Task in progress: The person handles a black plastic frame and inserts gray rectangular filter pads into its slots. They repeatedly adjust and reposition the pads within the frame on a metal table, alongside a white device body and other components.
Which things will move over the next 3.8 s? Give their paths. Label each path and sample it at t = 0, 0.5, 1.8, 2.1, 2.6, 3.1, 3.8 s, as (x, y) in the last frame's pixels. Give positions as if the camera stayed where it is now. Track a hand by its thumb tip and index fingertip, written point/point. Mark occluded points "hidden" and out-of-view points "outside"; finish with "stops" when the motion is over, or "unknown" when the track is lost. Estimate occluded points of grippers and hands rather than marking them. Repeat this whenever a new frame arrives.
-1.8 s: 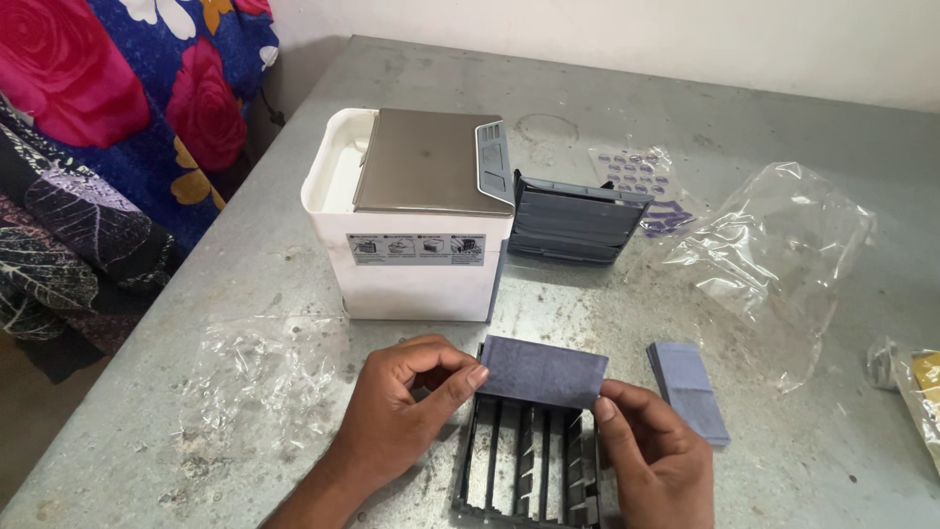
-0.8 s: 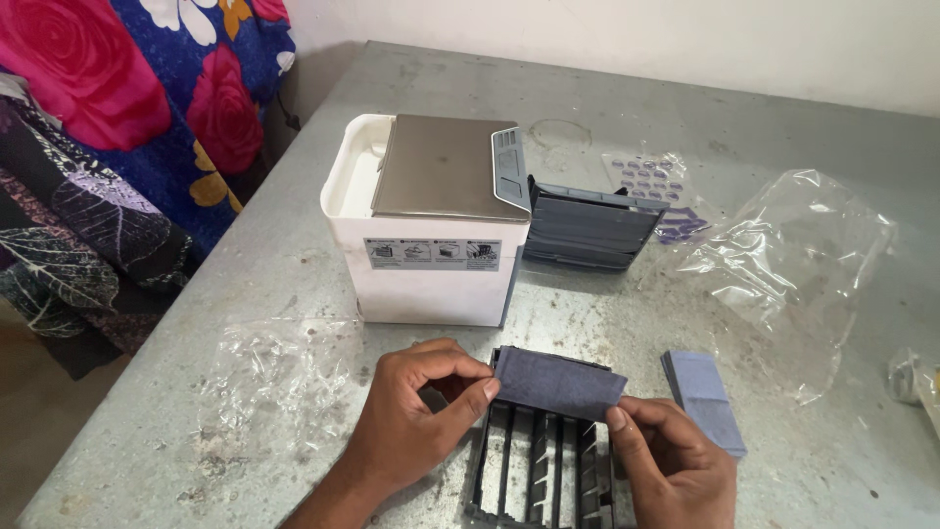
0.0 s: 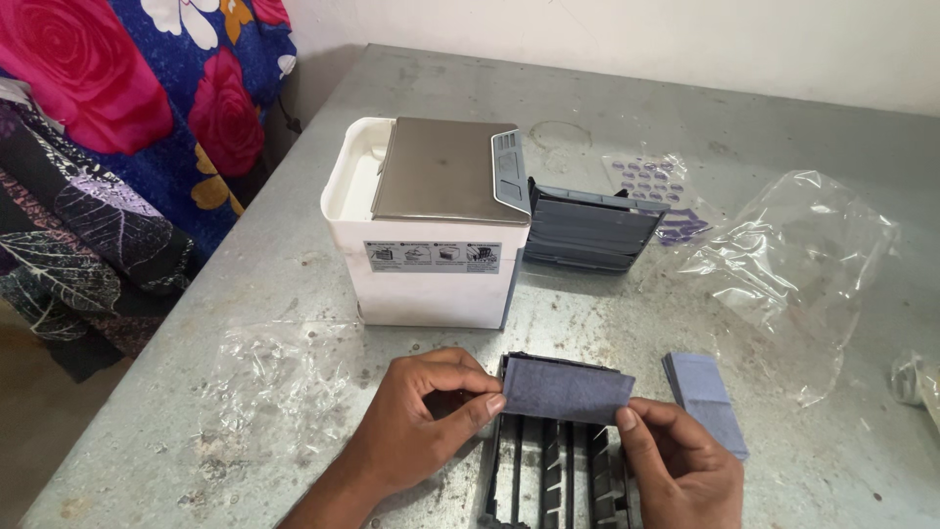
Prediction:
black slotted plastic frame: (558, 448) (558, 448) (558, 448) (558, 448) (547, 489) (540, 479) (540, 479)
gray rectangular filter pad: (566, 392) (571, 393) (570, 397) (574, 398) (563, 424) (559, 437) (568, 426)
left hand: (503, 406)/(503, 407) (507, 404)/(505, 406) (505, 404)/(499, 406) (504, 396)/(503, 336) (482, 423)/(438, 349) outside/(493, 430) (488, 400)/(493, 377)
right hand: (628, 418)/(624, 409) (629, 417)/(629, 406) (632, 423)/(636, 400) (657, 450)/(673, 428) (580, 528)/(607, 497) (647, 484)/(647, 469) (622, 458)/(627, 454)

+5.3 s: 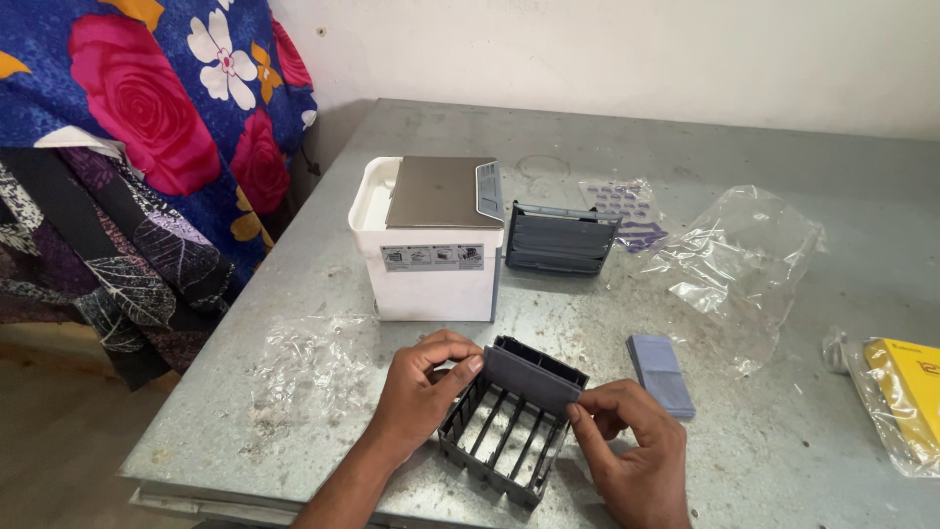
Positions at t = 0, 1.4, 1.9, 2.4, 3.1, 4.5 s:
black slotted plastic frame: (513, 422) (511, 420) (513, 424) (518, 407) (517, 392) (520, 388)
gray rectangular filter pad: (530, 381) (525, 384) (527, 387) (523, 369) (524, 351) (526, 351)
left hand: (480, 364)/(487, 364) (486, 447)/(465, 398) (493, 452)/(471, 402) (532, 484)/(481, 382) (483, 410)/(483, 338) (491, 418)/(490, 351)
right hand: (575, 410)/(581, 412) (573, 413)/(579, 407) (575, 416)/(582, 417) (596, 392)/(590, 371) (560, 406)/(573, 395) (553, 390)/(562, 385)

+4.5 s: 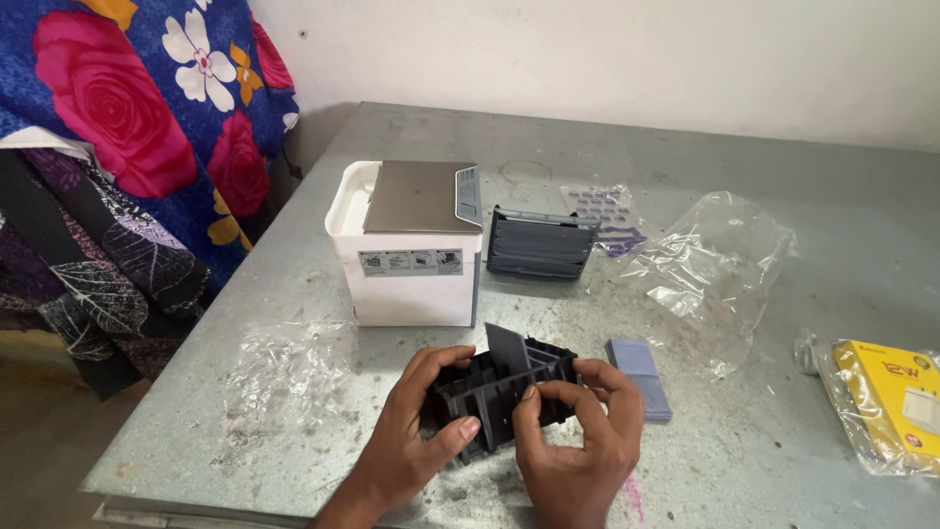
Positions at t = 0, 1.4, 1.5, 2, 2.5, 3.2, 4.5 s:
black slotted plastic frame: (502, 394) (499, 378) (499, 376) (493, 383) (488, 380) (478, 384) (480, 382)
gray rectangular filter pad: (508, 357) (506, 340) (504, 336) (503, 338) (492, 334) stops
left hand: (473, 426)/(473, 357) (445, 377)/(442, 328) (456, 381)/(451, 330) (437, 330)/(455, 332) (485, 418)/(459, 349) (477, 419)/(448, 367) (472, 419)/(441, 375)
right hand: (535, 396)/(544, 391) (514, 383)/(534, 368) (514, 378)/(535, 365) (507, 366)/(528, 354) (508, 373)/(521, 361) (506, 368)/(513, 364) (506, 371)/(513, 370)

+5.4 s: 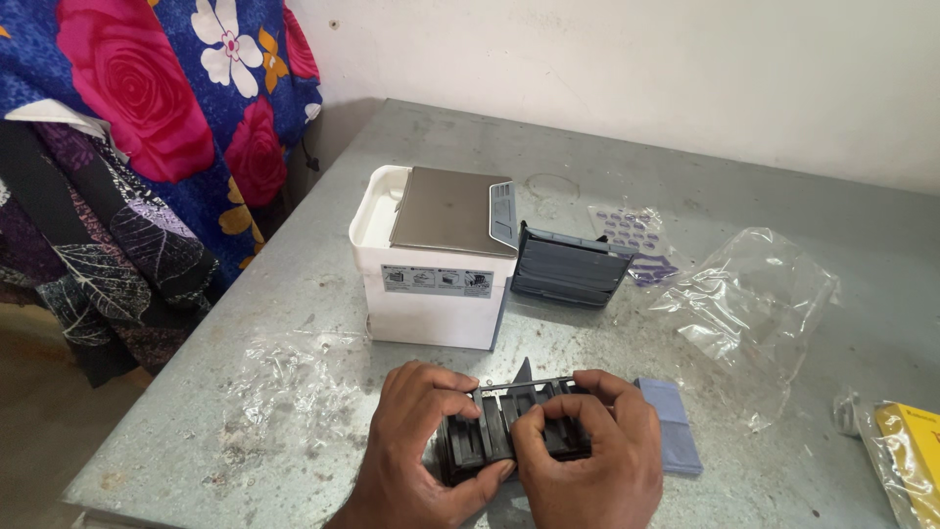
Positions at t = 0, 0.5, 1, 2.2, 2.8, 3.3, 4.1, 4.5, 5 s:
black slotted plastic frame: (510, 426) (510, 428) (510, 427) (496, 432) (508, 440) (485, 407) (494, 410) stops
gray rectangular filter pad: (523, 376) (522, 377) (523, 378) (536, 404) (557, 438) (510, 428) (513, 436) stops
left hand: (499, 467)/(470, 418) (502, 469)/(471, 417) (501, 470)/(471, 419) (452, 436)/(473, 387) (519, 517)/(481, 386) (444, 447)/(472, 361) (426, 418)/(468, 384) stops
right hand: (538, 419)/(547, 418) (534, 419)/(546, 414) (540, 418)/(549, 416) (504, 490)/(550, 432) (578, 452)/(584, 417) (522, 457)/(525, 441) (515, 458)/(524, 445) stops

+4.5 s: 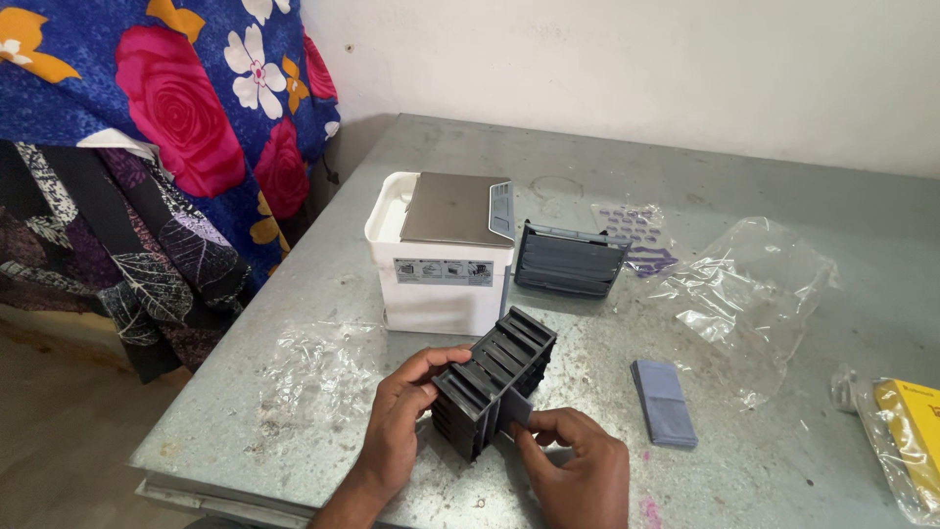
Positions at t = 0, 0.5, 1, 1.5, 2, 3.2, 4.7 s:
black slotted plastic frame: (492, 382) (491, 382) (492, 386) (491, 383) (492, 378) (526, 384) (511, 387)
gray rectangular filter pad: (513, 408) (514, 410) (513, 413) (497, 390) (487, 371) (531, 395) (506, 380)
left hand: (429, 390)/(468, 360) (428, 390)/(468, 361) (426, 389)/(469, 364) (411, 368)/(442, 351) (420, 369)/(435, 348) (523, 399)/(536, 387) (474, 396)/(478, 386)
right hand: (516, 427)/(523, 417) (516, 428)/(521, 422) (504, 430)/(525, 403) (493, 455)/(515, 402) (516, 436)/(521, 395) (555, 421)/(551, 392) (548, 440)/(531, 414)

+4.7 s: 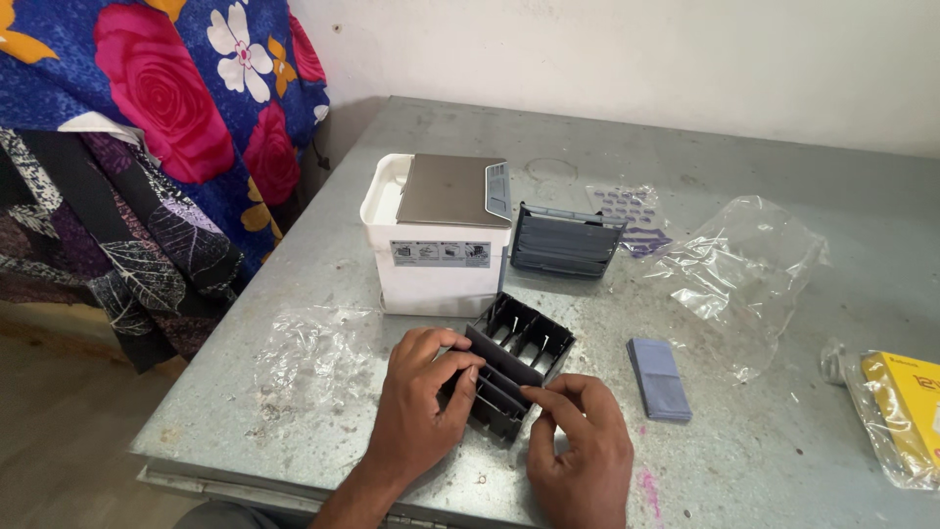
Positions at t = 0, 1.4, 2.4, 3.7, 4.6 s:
black slotted plastic frame: (508, 366) (520, 370) (517, 382) (523, 398) (524, 405)
gray rectangular filter pad: (504, 359) (506, 359) (508, 373) (514, 386) (519, 402)
left hand: (472, 375)/(476, 365) (477, 429)/(488, 326) (498, 412)/(482, 340) (485, 360)/(490, 358) (487, 380)/(493, 377)
right hand: (546, 416)/(529, 391) (534, 419)/(522, 380) (553, 402)/(556, 377) (545, 416)/(549, 410) (560, 415)/(562, 407)

